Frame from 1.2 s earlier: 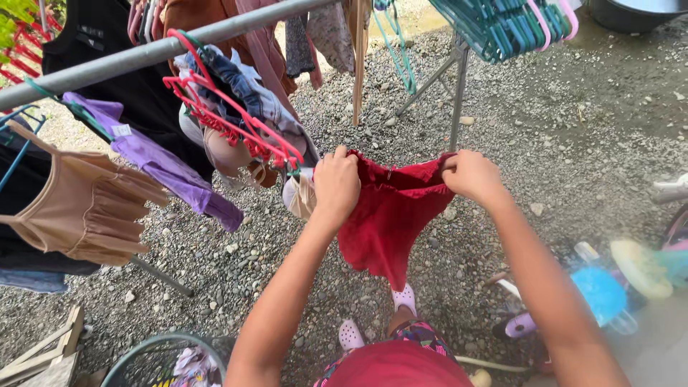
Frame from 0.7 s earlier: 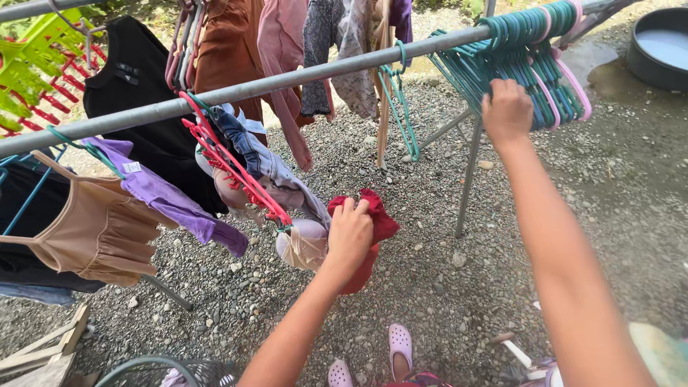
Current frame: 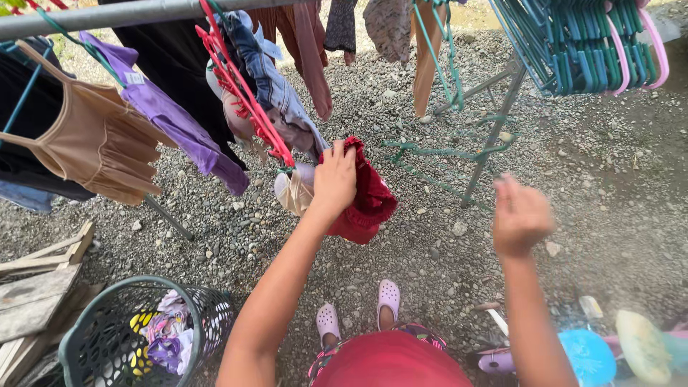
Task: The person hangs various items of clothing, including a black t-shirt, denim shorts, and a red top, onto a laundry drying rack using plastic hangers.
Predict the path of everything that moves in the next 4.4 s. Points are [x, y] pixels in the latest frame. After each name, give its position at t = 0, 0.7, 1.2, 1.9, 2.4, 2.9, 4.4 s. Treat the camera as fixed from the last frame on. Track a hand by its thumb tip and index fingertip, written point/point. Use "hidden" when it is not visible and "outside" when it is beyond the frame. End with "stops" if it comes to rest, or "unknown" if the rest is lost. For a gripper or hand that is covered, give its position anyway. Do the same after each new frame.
red ruffled top: [365, 202] [390, 222] [379, 220] [380, 207] [387, 191] [378, 207] [347, 197]
dark green plastic hanger: [451, 157] [405, 178] [380, 188] [384, 166] [426, 135] [428, 123] [396, 125]
left hand: [348, 176]/[351, 150] [398, 179]/[395, 177] [393, 191]/[380, 186] [402, 176]/[392, 162] [336, 145]/[344, 128] [326, 136]/[322, 116] [318, 111]/[320, 109]
right hand: [500, 178]/[507, 174] [435, 189]/[454, 186] [437, 200]/[438, 185] [437, 180]/[429, 163] [470, 152]/[466, 136] [481, 141]/[476, 124] [450, 142]/[445, 126]

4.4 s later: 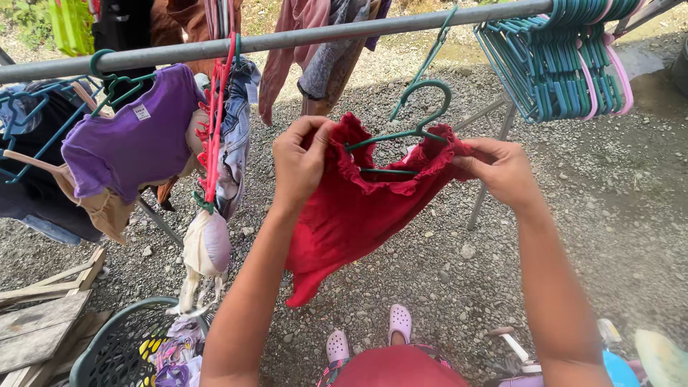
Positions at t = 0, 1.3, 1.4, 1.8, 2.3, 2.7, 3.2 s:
red ruffled top: [360, 210] [334, 225] [332, 236] [339, 244] [345, 203] [339, 231] [365, 217]
dark green plastic hanger: [406, 143] [371, 159] [366, 162] [347, 150] [344, 151] [353, 157] [371, 159]
left hand: [335, 129]/[337, 128] [333, 167]/[328, 161] [330, 162]/[322, 159] [316, 154]/[303, 158] [318, 161]/[302, 162] [324, 165]/[312, 164] [343, 176]/[333, 174]
right hand: [457, 159]/[452, 145] [428, 168]/[422, 160] [425, 173]/[413, 160] [393, 205]/[382, 194] [425, 163]/[419, 148] [428, 137]/[427, 138] [464, 121]/[462, 123]

